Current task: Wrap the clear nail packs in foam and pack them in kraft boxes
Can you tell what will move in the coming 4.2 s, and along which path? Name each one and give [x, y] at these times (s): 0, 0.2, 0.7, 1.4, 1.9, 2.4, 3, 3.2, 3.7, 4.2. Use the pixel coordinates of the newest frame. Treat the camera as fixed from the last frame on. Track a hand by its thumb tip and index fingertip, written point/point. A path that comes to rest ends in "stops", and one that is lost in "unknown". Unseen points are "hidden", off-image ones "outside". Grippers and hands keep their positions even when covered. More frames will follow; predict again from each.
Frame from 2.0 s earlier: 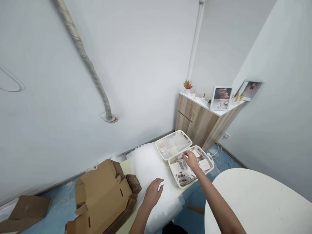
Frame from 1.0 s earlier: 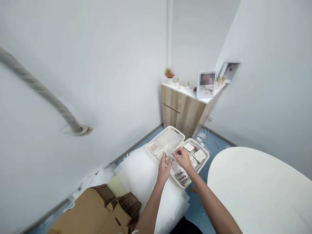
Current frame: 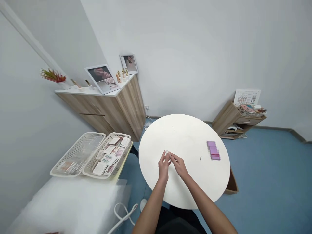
clear plastic hinged case: [167, 155] [173, 156] [175, 155] [176, 156] [172, 159] stops
card of press-on nails: hidden hidden hidden hidden hidden hidden [102, 165] [102, 165] [115, 156] [159, 154]
left hand: [168, 154]/[166, 151] [173, 154]/[171, 152] [174, 152]/[173, 152] [167, 155]/[167, 156] [159, 157]/[160, 155] [113, 174]/[113, 168] [110, 181]/[110, 173] [110, 181]/[109, 173] [112, 159]/[115, 157] [158, 152]/[159, 151]
right hand: [171, 156]/[167, 152] [176, 157]/[173, 152] [179, 154]/[174, 152] [184, 155]/[183, 158] [180, 154]/[180, 152] [133, 156]/[132, 152] [100, 164]/[97, 164] [100, 163]/[99, 166] [120, 157]/[117, 159] [166, 157]/[159, 147]

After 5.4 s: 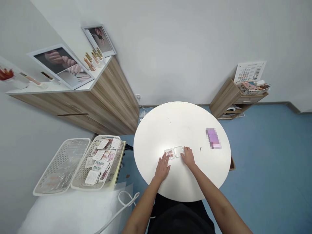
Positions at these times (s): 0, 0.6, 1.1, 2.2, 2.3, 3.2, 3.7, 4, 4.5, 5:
clear plastic hinged case: [174, 153] [172, 154] [170, 155] [170, 156] [170, 153] [171, 140] [173, 142] stops
card of press-on nails: [169, 154] [171, 158] [170, 156] hidden hidden [173, 139] [173, 142] stops
white foam sheet: [73, 213] [73, 213] [73, 213] [73, 213] [73, 213] [73, 213] [73, 213] [73, 213] [76, 232] outside
left hand: [169, 165]/[169, 155] [172, 172]/[171, 161] [171, 174]/[172, 163] [166, 167]/[163, 157] [167, 167]/[162, 156] [172, 169]/[166, 156] [119, 220]/[119, 211] outside outside outside
right hand: [183, 153]/[183, 147] [178, 147]/[175, 144] [174, 149]/[170, 148] [172, 161]/[169, 151] [172, 157]/[169, 148] [163, 148]/[159, 142] [125, 196]/[118, 193] [113, 219]/[105, 218] [111, 229]/[101, 228] [111, 230]/[102, 228]

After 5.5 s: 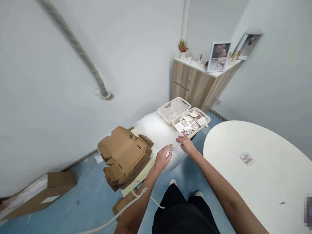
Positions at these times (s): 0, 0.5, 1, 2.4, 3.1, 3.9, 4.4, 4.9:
clear plastic hinged case: [247, 159] [247, 159] [247, 159] [257, 156] [275, 181] [252, 185] [260, 186] [260, 186]
card of press-on nails: [247, 159] [247, 159] [247, 159] [254, 156] [269, 181] [245, 184] [249, 186] hidden
white foam sheet: [161, 138] [221, 159] [257, 200] [257, 174] [257, 174] [257, 174] [258, 182] [257, 180]
left hand: [171, 151]/[173, 145] [212, 161]/[217, 159] [254, 207]/[252, 199] unknown
right hand: [182, 144]/[175, 141] [252, 175]/[239, 166] [288, 228]/[272, 206] [253, 160]/[260, 153] [267, 185]/[275, 176] [247, 191]/[246, 177] [253, 207]/[255, 200] [260, 189]/[258, 192]

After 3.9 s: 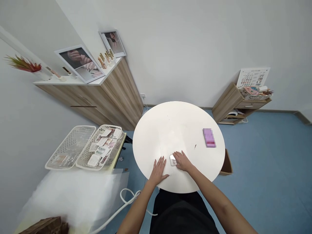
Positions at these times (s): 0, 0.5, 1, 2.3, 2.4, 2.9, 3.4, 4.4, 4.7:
white foam sheet: [171, 156] [173, 156] [174, 154] [173, 151] [172, 149] [172, 147] [174, 153] [172, 149] [175, 150]
left hand: [168, 173]/[167, 160] [167, 170]/[170, 170] [163, 160]/[165, 158] [170, 156]/[172, 154] [170, 153]/[171, 152] [169, 150]/[170, 147] [174, 168]/[176, 157] [174, 159]/[176, 152] [175, 162]/[177, 152]
right hand: [177, 165]/[172, 154] [184, 174]/[182, 167] [183, 155]/[183, 157] [178, 155]/[176, 155] [178, 153]/[175, 151] [176, 150]/[174, 147] [177, 168]/[174, 157] [178, 152]/[177, 147] [185, 154]/[189, 153]

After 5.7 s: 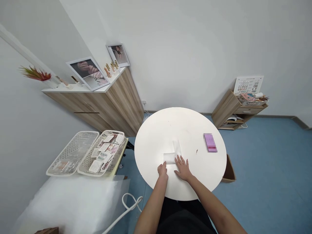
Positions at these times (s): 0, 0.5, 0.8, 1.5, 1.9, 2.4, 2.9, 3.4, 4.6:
white foam sheet: [172, 155] [176, 149] [176, 150] [176, 152] [176, 152] [175, 144] [174, 144] [174, 144] hidden
left hand: [167, 162]/[168, 160] [176, 158]/[177, 158] [176, 157]/[178, 154] [177, 164]/[177, 159] [174, 167]/[177, 157] [175, 150]/[174, 151] [172, 150]/[171, 145] [176, 158]/[177, 149] outside
right hand: [176, 171]/[174, 158] [178, 171]/[174, 158] [181, 170]/[175, 161] [179, 162]/[174, 152] [179, 163]/[175, 153] [177, 152]/[175, 149] [175, 146]/[175, 142] [176, 144]/[176, 140] outside

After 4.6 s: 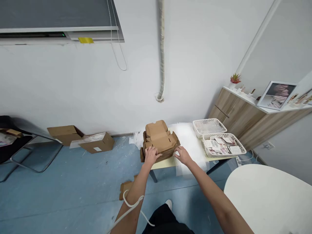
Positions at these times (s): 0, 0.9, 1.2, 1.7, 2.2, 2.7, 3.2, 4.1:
flat kraft box blank: [159, 136] [157, 133] [158, 133] [170, 133] [178, 137] [123, 143] [124, 157] [124, 157]
flat kraft box blank: hidden hidden hidden [152, 130] [152, 130] [152, 130] [149, 132] [151, 122]
left hand: [162, 152]/[158, 155] [158, 146]/[161, 146] [157, 146]/[162, 139] [165, 145]/[172, 139] [166, 141]/[175, 138] [121, 155]/[127, 149] [139, 148]/[142, 144] [154, 139]/[161, 135]
right hand: [174, 155]/[174, 153] [167, 141]/[163, 141] [169, 140]/[165, 137] [181, 140]/[175, 137] [197, 142]/[194, 133] [161, 155]/[159, 149] [166, 149]/[164, 147] [175, 134]/[171, 133]

